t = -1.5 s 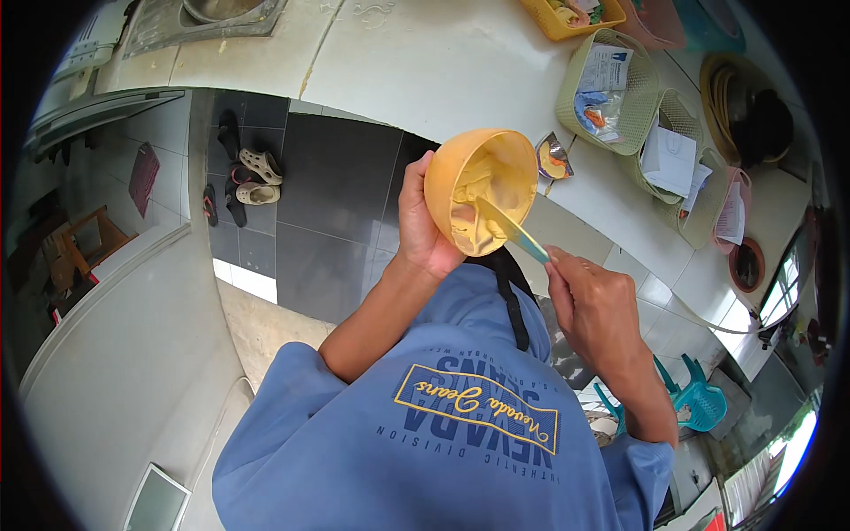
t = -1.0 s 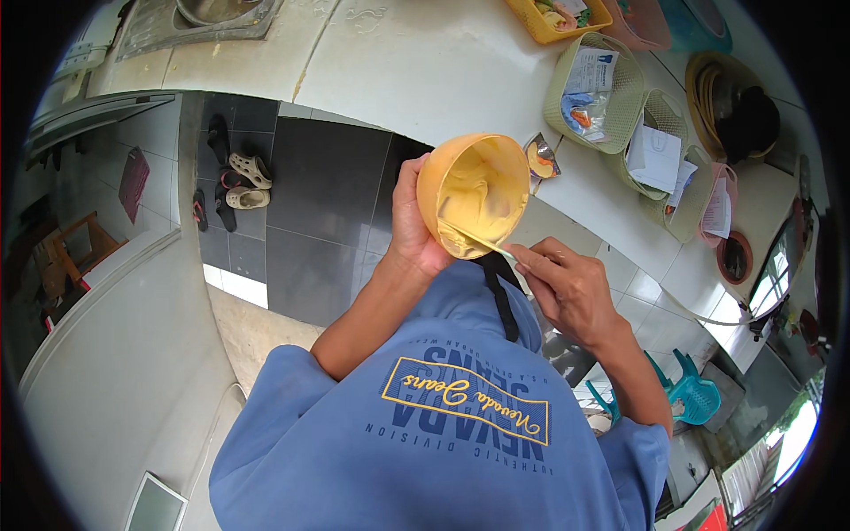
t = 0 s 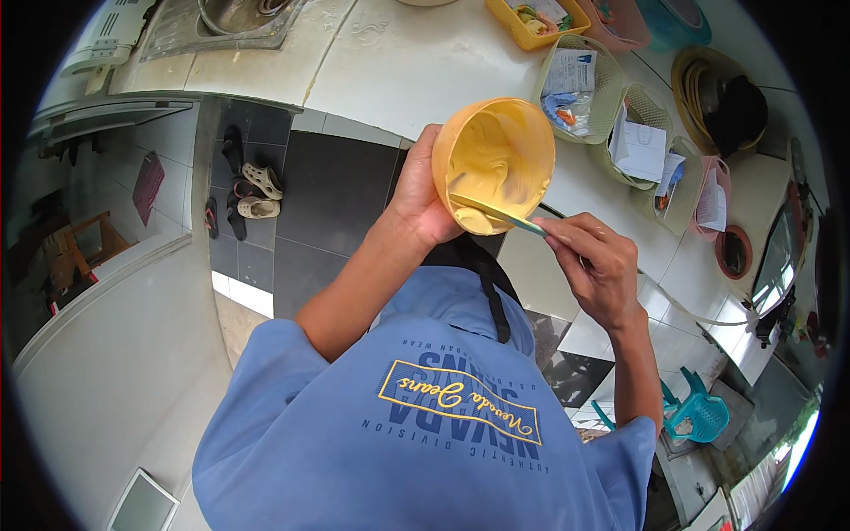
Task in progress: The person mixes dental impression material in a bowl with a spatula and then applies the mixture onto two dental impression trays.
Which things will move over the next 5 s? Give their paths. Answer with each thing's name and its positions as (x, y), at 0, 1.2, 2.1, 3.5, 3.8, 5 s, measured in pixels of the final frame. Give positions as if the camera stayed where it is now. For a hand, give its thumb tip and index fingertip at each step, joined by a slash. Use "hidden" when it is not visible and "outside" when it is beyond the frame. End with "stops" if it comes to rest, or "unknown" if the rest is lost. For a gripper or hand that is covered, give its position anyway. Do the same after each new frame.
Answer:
yellow mixing bowl: (494, 165) (492, 170) (476, 122) (381, 192) (379, 193) (373, 200)
blue-handled spatula: (517, 220) (557, 219) (502, 220) (549, 183) (548, 185) (560, 185)
left hand: (445, 114)/(498, 117) (449, 116)/(498, 118) (404, 97)/(474, 65) (337, 173)/(365, 162) (335, 175)/(363, 163) (334, 185)/(359, 173)
right hand: (556, 237)/(542, 217) (581, 245)/(578, 221) (526, 257)/(531, 229) (561, 202)/(561, 184) (561, 206)/(558, 188) (583, 210)/(578, 191)

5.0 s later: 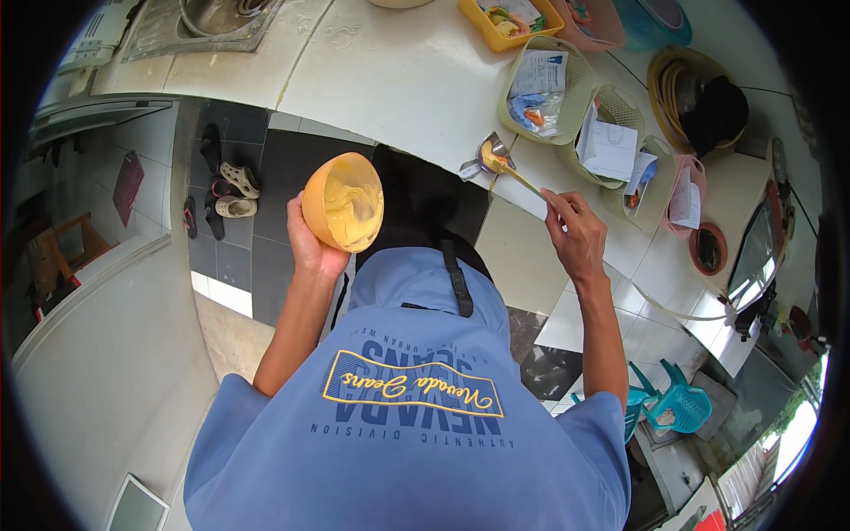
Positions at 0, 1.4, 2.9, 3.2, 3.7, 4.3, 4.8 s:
yellow mixing bowl: (343, 202) (353, 193) (426, 144) (430, 141) (337, 115) (311, 133) (367, 128)
blue-handled spatula: (527, 185) (564, 187) (488, 209) (457, 225) (518, 196) (506, 184) (382, 173)
left hand: (305, 188)/(329, 175) (315, 176)/(349, 158) (354, 95)/(411, 82) (373, 88)/(418, 87) (296, 76)/(331, 74) (269, 102)/(302, 95) (329, 98)/(374, 96)
right hand: (551, 209)/(545, 190) (572, 203)/(574, 187) (517, 236)/(516, 205) (482, 240)/(477, 216) (519, 215)/(531, 202) (510, 206)/(515, 187) (411, 208)/(412, 180)

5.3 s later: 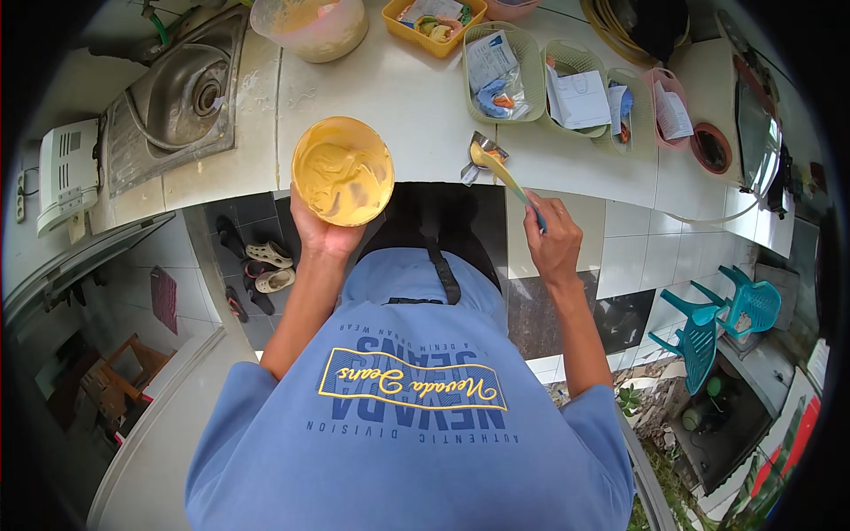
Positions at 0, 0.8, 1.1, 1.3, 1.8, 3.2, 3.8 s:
yellow mixing bowl: (343, 171) (337, 192) (335, 196) (332, 200) (330, 205) (336, 207) hidden
blue-handled spatula: (514, 187) (516, 179) (515, 177) (512, 172) (519, 163) stops
left hand: (303, 162)/(333, 141) (297, 186)/(327, 165) (295, 189)/(326, 168) (293, 191)/(323, 170) (292, 195)/(320, 175) (297, 199)/(324, 182) unknown
right hand: (530, 206)/(530, 189) (536, 201)/(532, 183) (533, 196)/(528, 179) (529, 187)/(524, 170) (536, 177)/(530, 160) stops

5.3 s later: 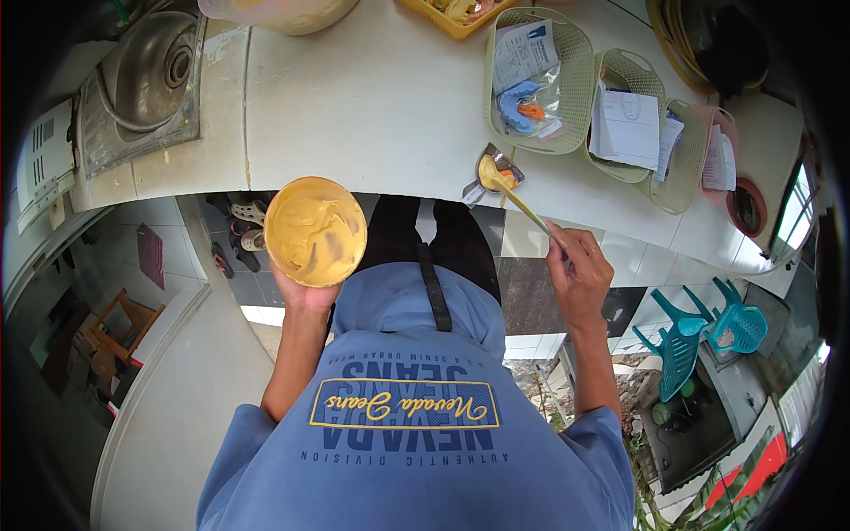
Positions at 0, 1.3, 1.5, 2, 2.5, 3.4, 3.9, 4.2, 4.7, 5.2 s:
yellow mixing bowl: (316, 231) hidden hidden (318, 258) (336, 239) (364, 183) (424, 204) (417, 222) (374, 275) (387, 261)
blue-handled spatula: (534, 218) (550, 215) (546, 212) (553, 214) (581, 234) (403, 255) (494, 263) (522, 251) (536, 190) (472, 283)
right hand: (558, 241)/(555, 218) (568, 235)/(567, 216) (566, 233)/(565, 213) (569, 236)/(568, 216) (587, 263)/(596, 233) (438, 288)/(439, 262) (521, 280)/(513, 253) (547, 259)/(528, 246) (550, 207)/(545, 189) (510, 287)/(494, 281)

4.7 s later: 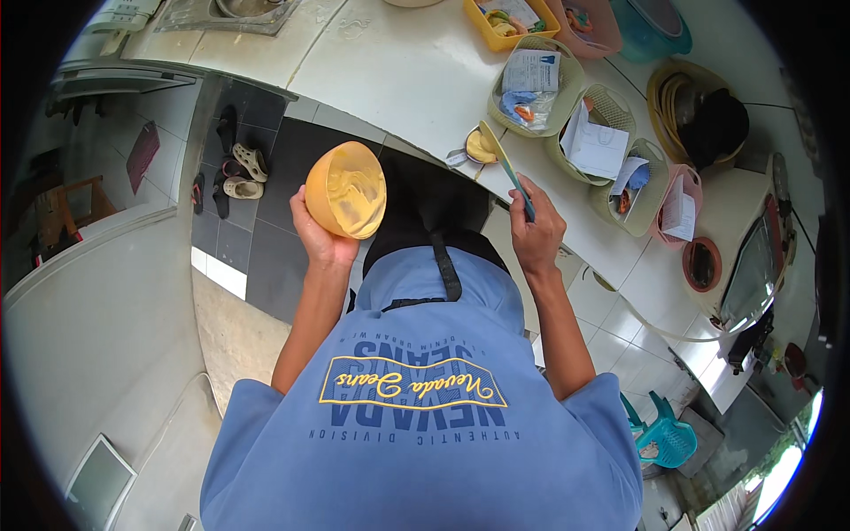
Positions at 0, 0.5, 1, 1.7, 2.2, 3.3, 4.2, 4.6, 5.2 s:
yellow mixing bowl: (347, 190) (365, 179) (338, 167) hidden hidden (344, 191) (362, 184) (371, 181) (391, 173)
blue-handled spatula: (510, 171) (434, 200) (521, 176) (519, 167) (519, 176) (517, 170) (520, 156) (418, 195) (440, 204)
folded white paper: (596, 147) (596, 147) (596, 147) (596, 147) (596, 147) (596, 147) (596, 147) (596, 147) (579, 136)
left hand: (303, 182)/(328, 164) (321, 170)/(353, 149) (302, 160)/(328, 137) unknown
right hand: (518, 190)/(518, 172) (466, 222)/(455, 199) (539, 194)/(537, 175) (536, 189)/(532, 169) (540, 199)/(534, 179) (537, 194)/(530, 172) (537, 176)/(530, 158) (441, 206)/(443, 175) (593, 128)/(609, 119)

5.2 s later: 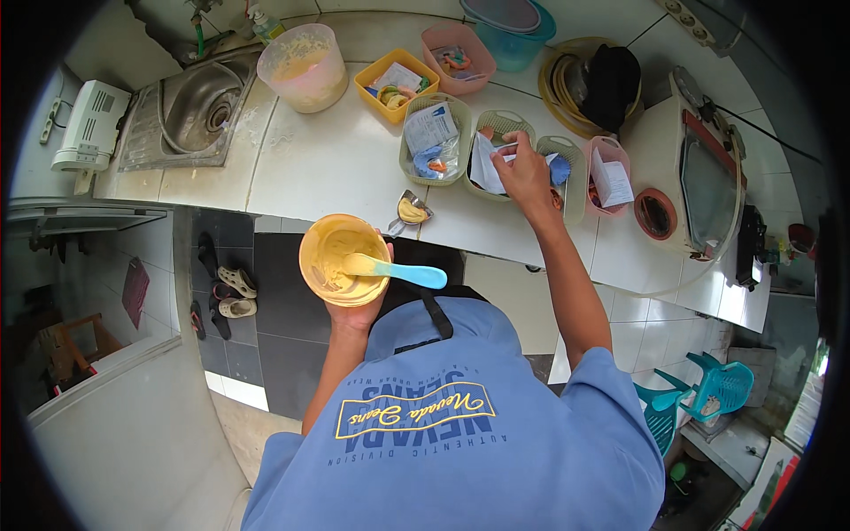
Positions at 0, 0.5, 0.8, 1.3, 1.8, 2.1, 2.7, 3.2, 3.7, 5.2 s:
yellow mixing bowl: (344, 259) (332, 280) (332, 277) (335, 280) (342, 276) (346, 278) (348, 281) (404, 236) (395, 213) (387, 173)
blue-handled spatula: (392, 269) (380, 285) (379, 282) (380, 285) (388, 283) (393, 285) (393, 292) (433, 255) (442, 199) (430, 165)
folded white paper: (489, 163) (496, 139) (503, 133) (504, 132) (501, 150) stops
blue tray with orange dental impression: hidden (477, 172) (477, 172) (484, 169) (515, 181) (524, 164) (485, 227) stops
left hand: (322, 246)/(349, 223) (311, 269)/(335, 247) (312, 266)/(335, 245) (312, 269)/(335, 247) (318, 265)/(344, 245) (322, 267)/(350, 248) (324, 269)/(351, 250) (362, 216)/(400, 199) (359, 184)/(398, 172) (348, 145)/(389, 131)
right hand: (497, 150)/(508, 135) (508, 114)/(511, 93) (486, 160)/(489, 144) (489, 173)/(502, 151) (528, 186)/(522, 168) (532, 177)/(527, 155) (487, 231)/(485, 221) (471, 277)/(451, 247) (466, 237)/(456, 214) (451, 204)/(445, 181)

